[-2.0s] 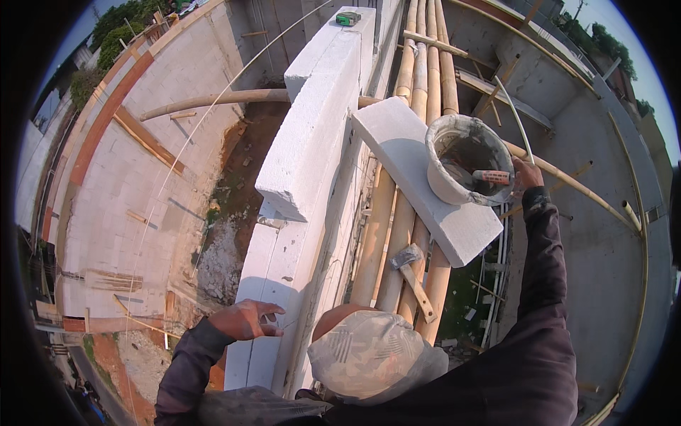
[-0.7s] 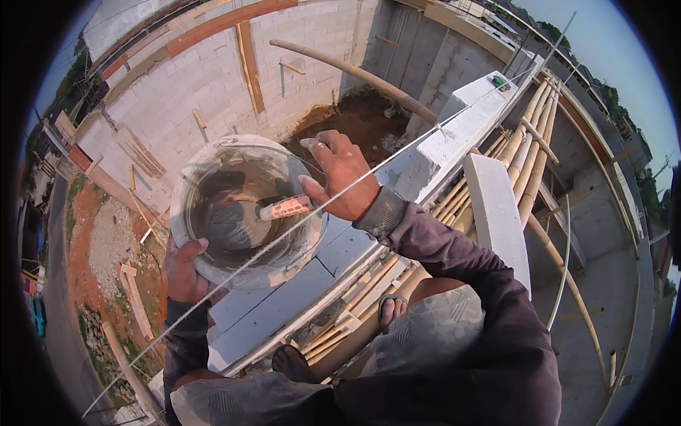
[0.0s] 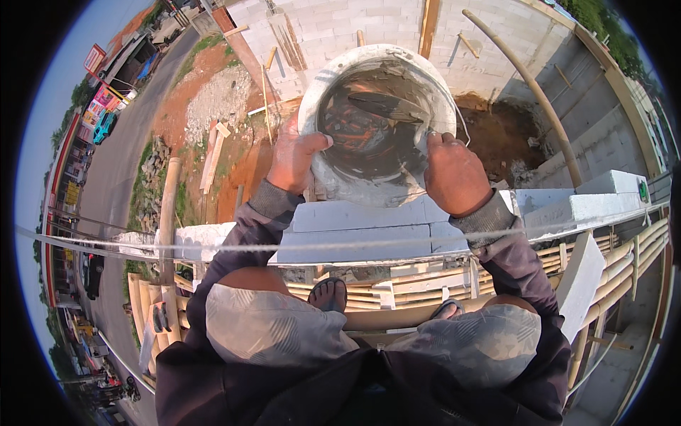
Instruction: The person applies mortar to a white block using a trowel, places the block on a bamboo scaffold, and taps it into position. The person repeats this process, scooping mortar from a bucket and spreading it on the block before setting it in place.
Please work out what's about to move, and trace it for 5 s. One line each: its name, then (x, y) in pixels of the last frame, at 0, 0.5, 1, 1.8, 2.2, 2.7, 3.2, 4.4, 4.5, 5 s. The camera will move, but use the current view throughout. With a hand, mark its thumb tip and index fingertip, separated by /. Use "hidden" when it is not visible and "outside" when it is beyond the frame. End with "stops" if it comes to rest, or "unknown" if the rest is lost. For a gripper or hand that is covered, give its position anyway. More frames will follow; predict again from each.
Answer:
mortar-stained bucket: (377, 125) (382, 125) (381, 119) (382, 104) (379, 98) (394, 113) (342, 107) (256, 101) (256, 107) (258, 115)
oval-bladed trowel: (404, 114) (377, 131) (390, 142) (401, 133) (428, 81) (405, 140) (446, 165) (455, 221) (446, 224) (446, 213)
left hand: (327, 141)/(329, 103) (327, 127)/(330, 94) (341, 111)/(342, 75) (354, 93)/(347, 50) (373, 86)/(362, 40) (368, 106)/(366, 66) (290, 59)/(301, 62) (230, 82)/(226, 78) (231, 83)/(227, 77) (233, 88)/(232, 81)
right hand: (434, 158)/(435, 144) (416, 170)/(409, 154) (424, 167)/(417, 149) (428, 156)/(422, 138) (446, 119)/(445, 103) (420, 142)/(419, 152) (479, 210)/(471, 209) (475, 251)/(474, 236) (465, 253)/(463, 239) (457, 252)/(462, 238)

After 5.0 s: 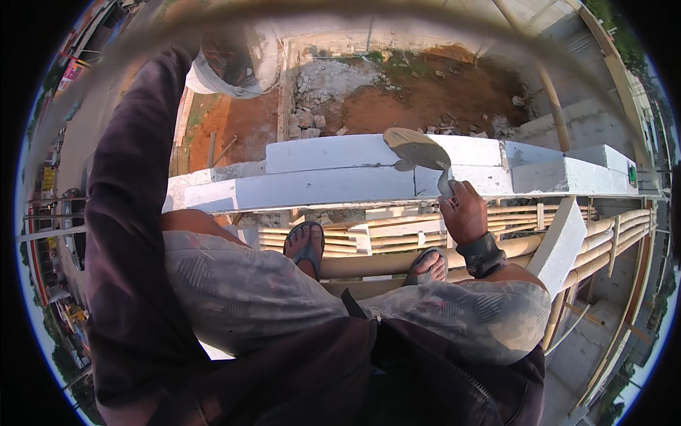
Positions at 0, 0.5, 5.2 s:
oval-bladed trowel: (428, 159) (432, 171) (411, 172)

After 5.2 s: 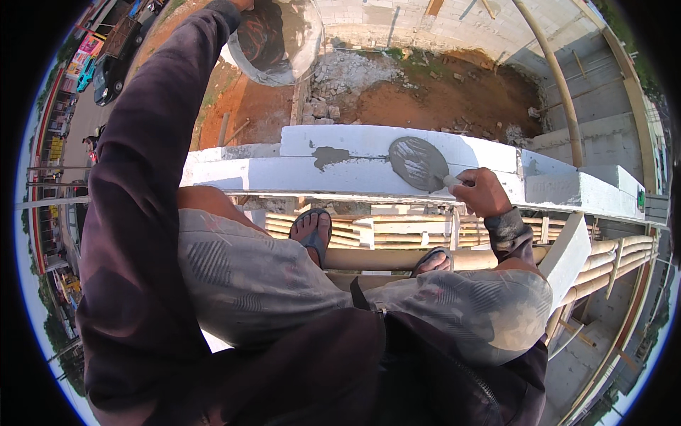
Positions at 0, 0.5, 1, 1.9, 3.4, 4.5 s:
mortar-stained bucket: hidden (287, 33) (293, 34) (384, 28) (357, 31) (351, 37)
oval-bladed trowel: (428, 169) (454, 174) (464, 169) (493, 150) hidden (453, 152)
right hand: (453, 190)/(456, 190) (480, 198)/(478, 204) (467, 212)/(474, 211) (471, 179)/(482, 169) (504, 156)/(504, 157) (469, 181)/(473, 191)

